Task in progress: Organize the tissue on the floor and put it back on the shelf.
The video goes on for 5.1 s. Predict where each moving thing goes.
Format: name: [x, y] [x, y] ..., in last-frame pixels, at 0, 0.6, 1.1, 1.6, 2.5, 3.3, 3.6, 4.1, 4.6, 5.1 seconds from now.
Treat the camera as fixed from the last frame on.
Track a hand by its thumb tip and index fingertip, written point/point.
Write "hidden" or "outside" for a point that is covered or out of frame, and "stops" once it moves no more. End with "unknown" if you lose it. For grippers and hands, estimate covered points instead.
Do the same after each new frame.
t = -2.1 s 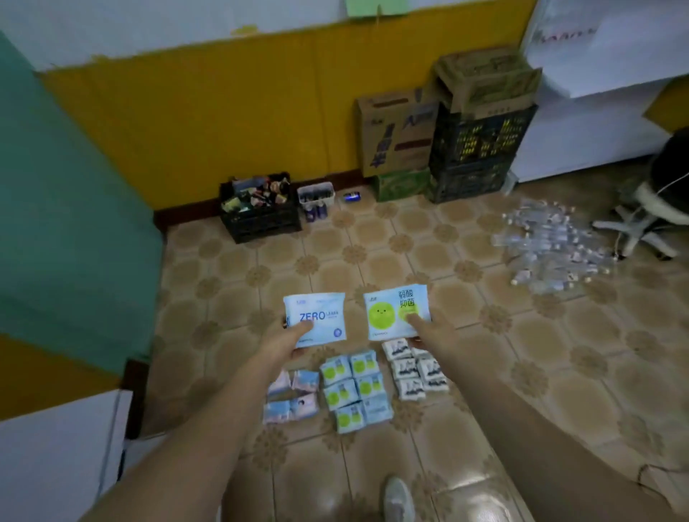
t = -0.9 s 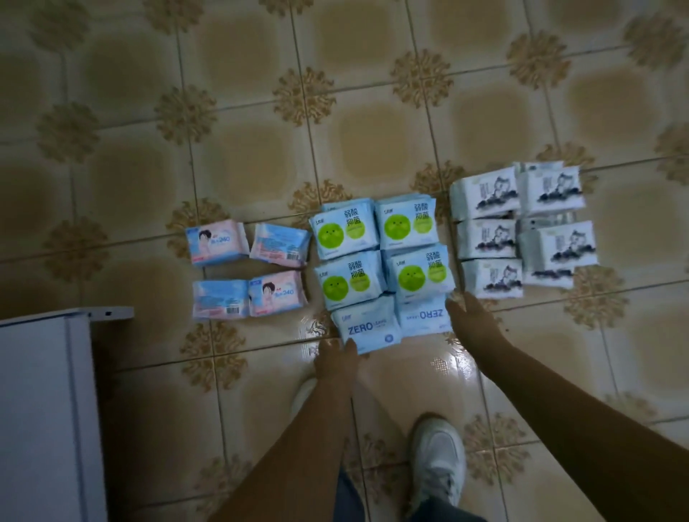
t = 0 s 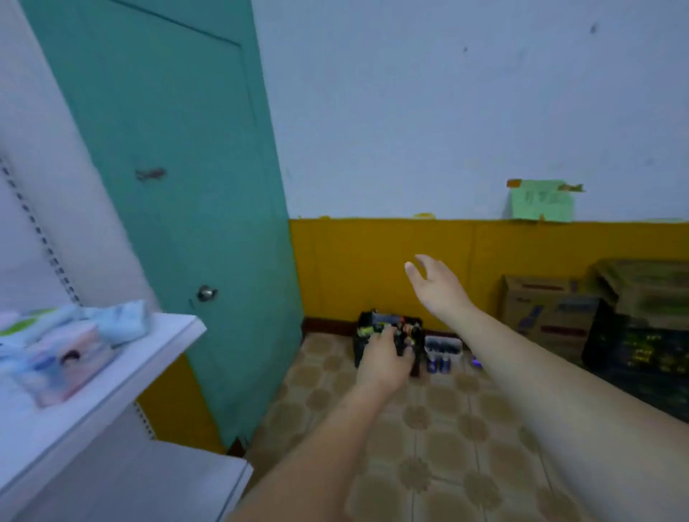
white tissue pack with black drawing: hidden outside outside outside [116, 397] outside outside outside outside outside
pink and blue tissue pack: [62, 363] [62, 363] [62, 363] [26, 365] [243, 418] outside outside outside outside outside
left hand: [409, 344]/[394, 326] [63, 369]/[69, 345] outside outside [132, 423]/[106, 373] outside outside outside outside outside
right hand: [405, 262]/[416, 255] [105, 246]/[151, 220] outside/[21, 315] outside/[28, 324] [201, 432]/[265, 383] outside outside outside outside outside

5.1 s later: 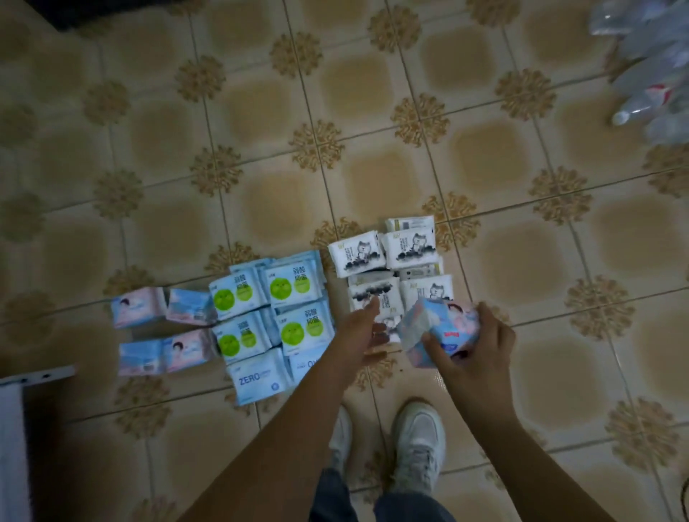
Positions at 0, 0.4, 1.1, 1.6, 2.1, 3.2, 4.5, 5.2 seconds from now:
pink and blue tissue pack: [440, 330] [314, 348] [78, 484] [134, 393] hidden hidden hidden hidden
left hand: [376, 298]/[381, 314] [296, 353]/[292, 333] [56, 504]/[58, 494] [123, 404]/[128, 394] outside unknown
right hand: [426, 341]/[477, 306] [291, 417]/[353, 284] [87, 497]/[102, 469] [126, 400]/[140, 384] outside unknown

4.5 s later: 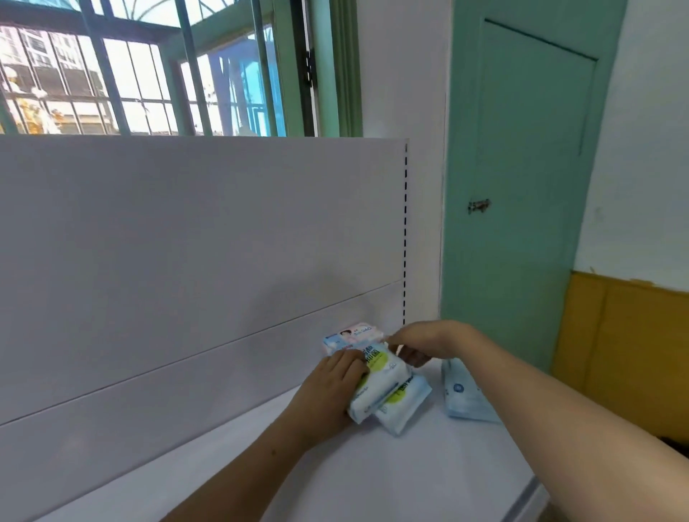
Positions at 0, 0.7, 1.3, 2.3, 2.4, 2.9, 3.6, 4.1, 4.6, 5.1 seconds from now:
light blue ZERO tissue pack with green face: [376, 379] [362, 364] outside outside outside outside outside stops
blue tissue pack with green face: [405, 403] [441, 384] outside hidden hidden outside outside stops
left hand: [372, 403]/[368, 374] [365, 383]/[344, 357] outside outside outside outside outside outside outside/[641, 476] [387, 387]/[369, 360]
right hand: [382, 338]/[390, 358] [446, 389]/[450, 373] outside unknown

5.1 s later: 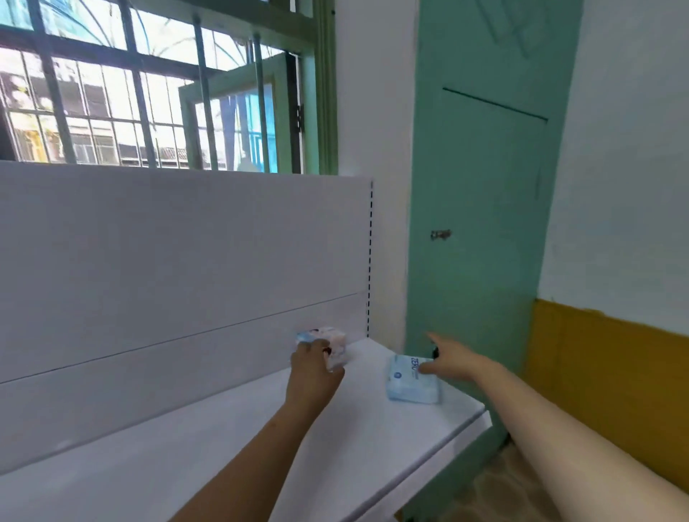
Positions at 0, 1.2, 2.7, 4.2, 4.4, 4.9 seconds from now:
pink and blue tissue pack: [323, 346] [416, 355] outside outside stops
light blue ZERO tissue pack: [413, 379] [482, 359] outside outside outside outside
left hand: [337, 366]/[327, 346] [413, 350]/[394, 327] outside outside outside outside
right hand: [417, 372]/[427, 336] [474, 355]/[479, 354] outside outside outside outside

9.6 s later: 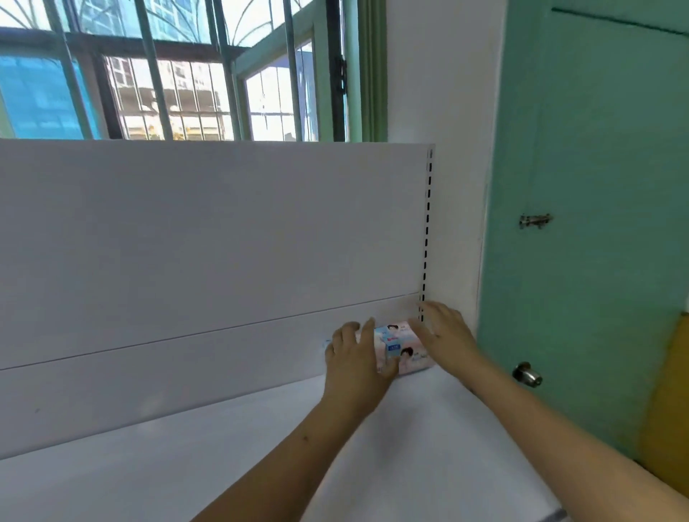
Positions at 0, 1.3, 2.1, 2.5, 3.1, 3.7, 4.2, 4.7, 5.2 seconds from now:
blue and pink tissue pack with barcode: hidden outside outside outside outside outside outside [302, 466] [360, 374]
pink and blue tissue pack: hidden outside outside outside outside outside [561, 493] [420, 440] [418, 363]
left hand: [395, 349]/[370, 315] outside outside outside outside outside outside/[341, 484] [294, 515]/[280, 412] [365, 405]/[345, 343]
right hand: [411, 317]/[419, 301] outside outside outside outside outside outside/[615, 486] [429, 497]/[441, 422] [418, 399]/[432, 338]

